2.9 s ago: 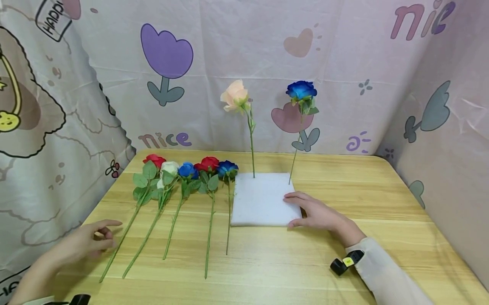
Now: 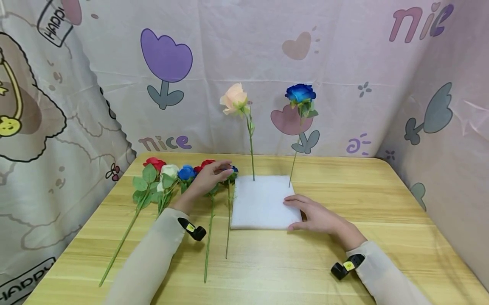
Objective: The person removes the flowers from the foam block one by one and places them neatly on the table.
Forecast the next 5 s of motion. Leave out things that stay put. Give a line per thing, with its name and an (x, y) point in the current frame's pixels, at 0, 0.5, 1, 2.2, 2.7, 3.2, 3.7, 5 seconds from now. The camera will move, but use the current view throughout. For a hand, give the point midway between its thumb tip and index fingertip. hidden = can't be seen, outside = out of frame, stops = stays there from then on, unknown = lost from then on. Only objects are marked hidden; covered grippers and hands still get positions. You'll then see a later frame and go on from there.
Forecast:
peach artificial rose: (248, 122) (248, 122) (248, 122) (249, 123) (252, 122) (251, 122) (253, 121) (256, 108)
left hand: (227, 167) (239, 166) (248, 165) (252, 169) (253, 167) (252, 167) (252, 167) (250, 162)

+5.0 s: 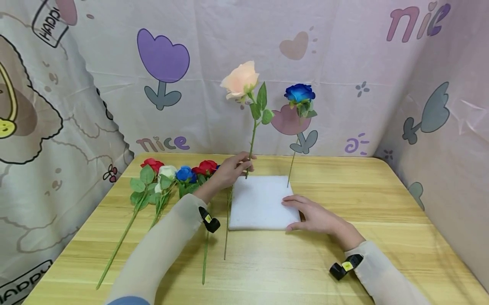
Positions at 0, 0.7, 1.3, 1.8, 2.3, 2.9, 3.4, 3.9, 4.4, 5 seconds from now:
peach artificial rose: (254, 108) (235, 109) (218, 112) (198, 117) (186, 127) (162, 136) (145, 144) (130, 157) (124, 170) (123, 183)
left hand: (249, 162) (231, 164) (213, 168) (192, 171) (174, 181) (149, 189) (128, 197) (110, 207) (97, 219) (91, 227)

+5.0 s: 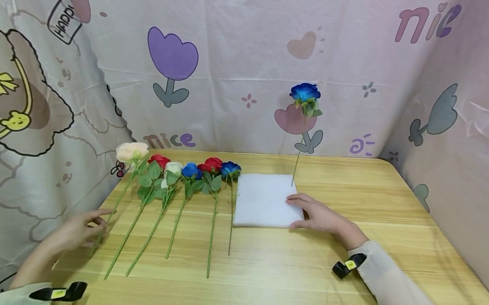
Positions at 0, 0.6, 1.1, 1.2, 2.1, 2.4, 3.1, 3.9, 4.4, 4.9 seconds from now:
peach artificial rose: (132, 177) (131, 185) (139, 194) stops
left hand: (101, 220) (100, 225) (110, 229) (112, 229) (109, 224) (115, 217) (143, 199) (181, 186) (206, 181) (229, 177)

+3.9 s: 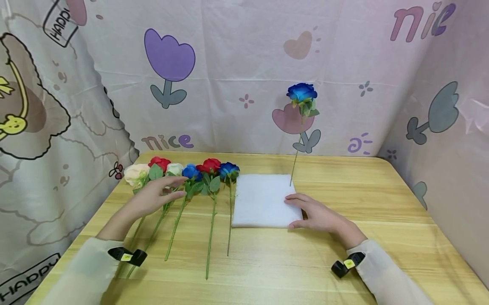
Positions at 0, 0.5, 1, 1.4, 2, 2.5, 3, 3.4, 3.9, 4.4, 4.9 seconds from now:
left hand: (179, 187) (204, 182) (228, 177) (244, 174) (265, 173) (276, 170) (284, 170) (291, 173) stops

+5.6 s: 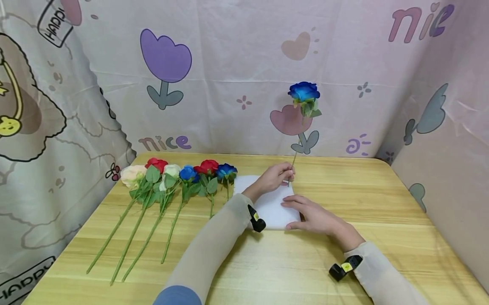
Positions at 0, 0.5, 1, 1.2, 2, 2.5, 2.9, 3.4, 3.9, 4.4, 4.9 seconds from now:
blue artificial rose with thin stem: (302, 125) (300, 110) (295, 98) (294, 97) (274, 104) (255, 109) (236, 111) (208, 114) (171, 118) (156, 129) (146, 143)
left hand: (290, 174) (290, 163) (283, 156) (278, 156) (247, 162) (227, 163) (210, 165) (185, 168) (154, 172) (130, 178) (106, 189)

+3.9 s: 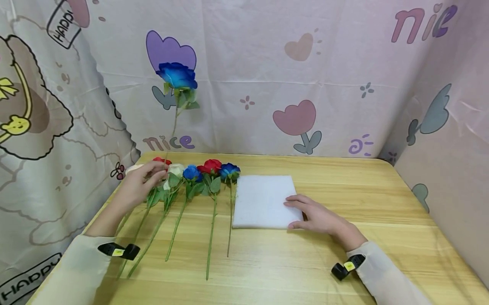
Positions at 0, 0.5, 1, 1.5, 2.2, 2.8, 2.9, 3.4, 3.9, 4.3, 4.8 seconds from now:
blue artificial rose with thin stem: (176, 118) (162, 128) (152, 142) (129, 152) (107, 168) (97, 182) (99, 184) (109, 196) (121, 196) (125, 193) (115, 196)
left hand: (159, 170) (135, 177) (112, 187) (92, 201) (70, 217) (58, 228) (58, 230) (68, 235) (82, 235) (88, 235) (84, 230)

